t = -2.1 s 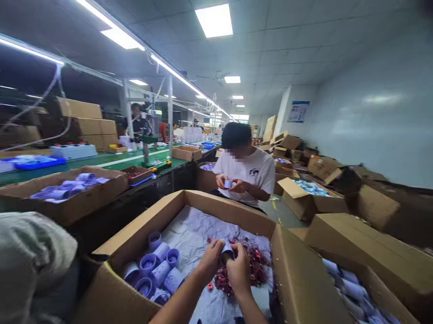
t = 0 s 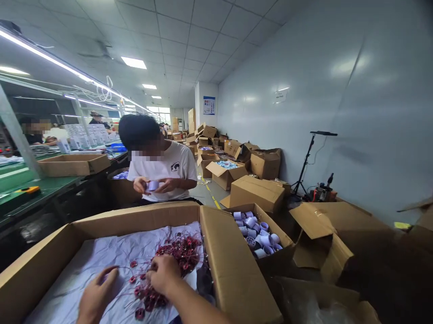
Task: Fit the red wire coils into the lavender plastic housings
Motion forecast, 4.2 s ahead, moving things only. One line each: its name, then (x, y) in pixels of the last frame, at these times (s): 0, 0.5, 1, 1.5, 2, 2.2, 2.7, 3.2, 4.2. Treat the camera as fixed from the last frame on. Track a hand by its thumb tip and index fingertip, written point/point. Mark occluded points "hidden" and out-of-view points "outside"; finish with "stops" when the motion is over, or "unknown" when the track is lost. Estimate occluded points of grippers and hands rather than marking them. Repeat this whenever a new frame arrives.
lavender plastic housing: hidden hidden (136, 310) (131, 281) (125, 270) (136, 268) (139, 273) (142, 275) (144, 267)
red wire coil: hidden (156, 260) (174, 254) (175, 240) (156, 256) (152, 261) (145, 277) (141, 283) (145, 265)
left hand: (118, 268)/(119, 272) (157, 273)/(151, 288) (150, 282)/(150, 290) (130, 262)/(135, 268) (140, 265)/(129, 258) (149, 270)/(140, 258) (145, 281)/(147, 261) (145, 290)/(147, 266) (129, 259)/(137, 246)
right hand: (150, 277)/(149, 272) (151, 256)/(156, 253) (170, 251)/(172, 254) (175, 239)/(176, 234) (159, 256)/(160, 253) (155, 260)/(156, 259) (144, 275)/(145, 277) (141, 279)/(141, 287) (145, 268)/(144, 265)

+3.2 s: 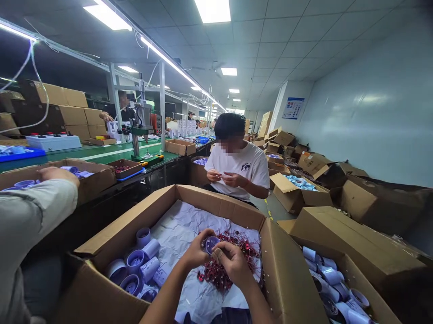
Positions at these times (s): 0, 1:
red wire coil: (214, 251) (216, 239)
left hand: (211, 258)/(215, 241) (207, 226)/(211, 220)
right hand: (215, 249)/(212, 254) (216, 241)/(216, 238)

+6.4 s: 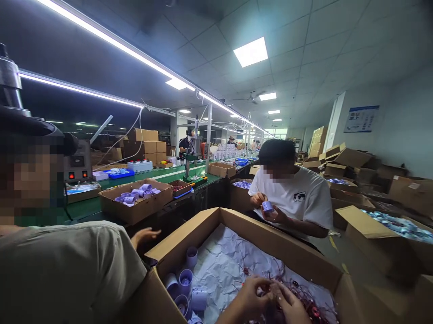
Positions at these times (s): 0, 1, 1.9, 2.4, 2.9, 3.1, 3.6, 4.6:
lavender plastic housing: hidden hidden (256, 283) (251, 265) (253, 270) (252, 270) (257, 274) (265, 289)
red wire coil: (272, 288) (275, 291) (294, 283) (279, 285) (271, 290) (270, 289) (268, 289) hidden
left hand: (275, 296)/(278, 290) (276, 286)/(278, 295) (257, 263)/(262, 271) (256, 280)/(250, 254) (259, 278)/(253, 261) (257, 277)/(252, 259) (255, 283)/(257, 262) (267, 291)/(271, 279)
right hand: (273, 283)/(268, 281) (280, 291)/(276, 285) (296, 282)/(291, 275) (280, 292)/(276, 283) (268, 296)/(265, 287) (267, 296)/(264, 287) (267, 295)/(262, 285) (269, 288)/(262, 287)

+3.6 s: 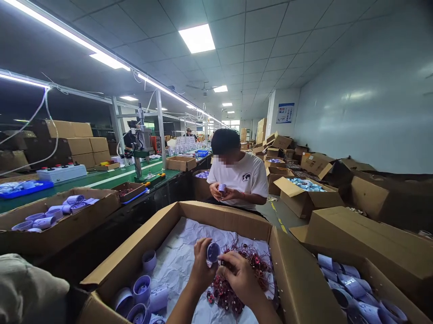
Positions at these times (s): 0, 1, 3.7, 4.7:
lavender plastic housing: (213, 253) (220, 263) hidden hidden
left hand: (212, 261)/(213, 243) (222, 264)/(223, 253) unknown
right hand: (219, 267)/(216, 261) (222, 261)/(217, 262) (216, 282)/(229, 287) (234, 246)/(234, 243)

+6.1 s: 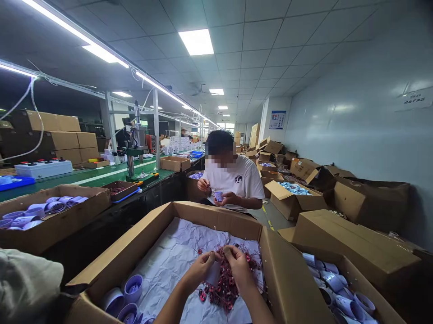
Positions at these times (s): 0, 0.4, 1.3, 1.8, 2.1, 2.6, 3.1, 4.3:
lavender plastic housing: (213, 271) (207, 267) (207, 252) (209, 256) stops
red wire coil: (224, 250) (232, 246) (234, 248) (219, 260) (217, 263) (217, 263) (217, 260) (215, 259)
left hand: (215, 252)/(221, 264) (210, 246)/(205, 246) (212, 259)/(208, 242) (215, 266)/(214, 248) (217, 269)/(215, 251) (216, 263)/(213, 250) (210, 267)/(212, 249) (211, 269)/(215, 252)
right hand: (224, 248)/(221, 251) (237, 243)/(234, 244) (239, 250)/(236, 244) (225, 261)/(220, 259) (220, 262)/(216, 264) (217, 264)/(215, 269) (218, 259)/(217, 265) (217, 263)/(211, 258)

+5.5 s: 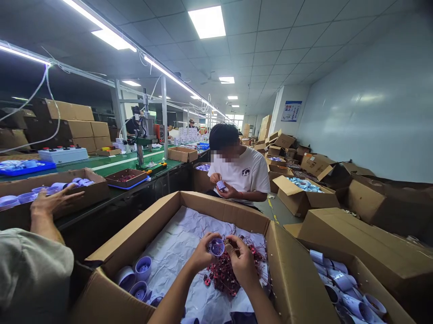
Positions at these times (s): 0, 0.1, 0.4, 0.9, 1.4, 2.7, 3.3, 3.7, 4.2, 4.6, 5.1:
lavender plastic housing: (216, 247) (216, 247) (216, 245) (219, 251) (219, 251) (217, 255) (219, 258) (219, 254) (222, 260) (226, 247) hidden
red wire coil: (226, 242) (226, 242) (226, 241) (221, 250) hidden hidden hidden hidden hidden hidden hidden
left hand: (214, 262)/(222, 240) (214, 261)/(222, 240) (213, 260)/(221, 239) (215, 263)/(226, 244) (218, 261)/(225, 246) (216, 267)/(224, 253) (213, 271)/(226, 255) (216, 266)/(226, 252) (213, 273)/(226, 259) (219, 255)/(219, 234) unknown
right hand: (226, 242)/(224, 240) (226, 242)/(224, 239) (226, 243)/(224, 240) (221, 253)/(217, 249) (221, 252)/(219, 253) (223, 255)/(213, 257) (224, 259)/(215, 258) (221, 251)/(222, 241) (219, 259)/(215, 246) (228, 246)/(228, 239) (226, 242)/(225, 245)

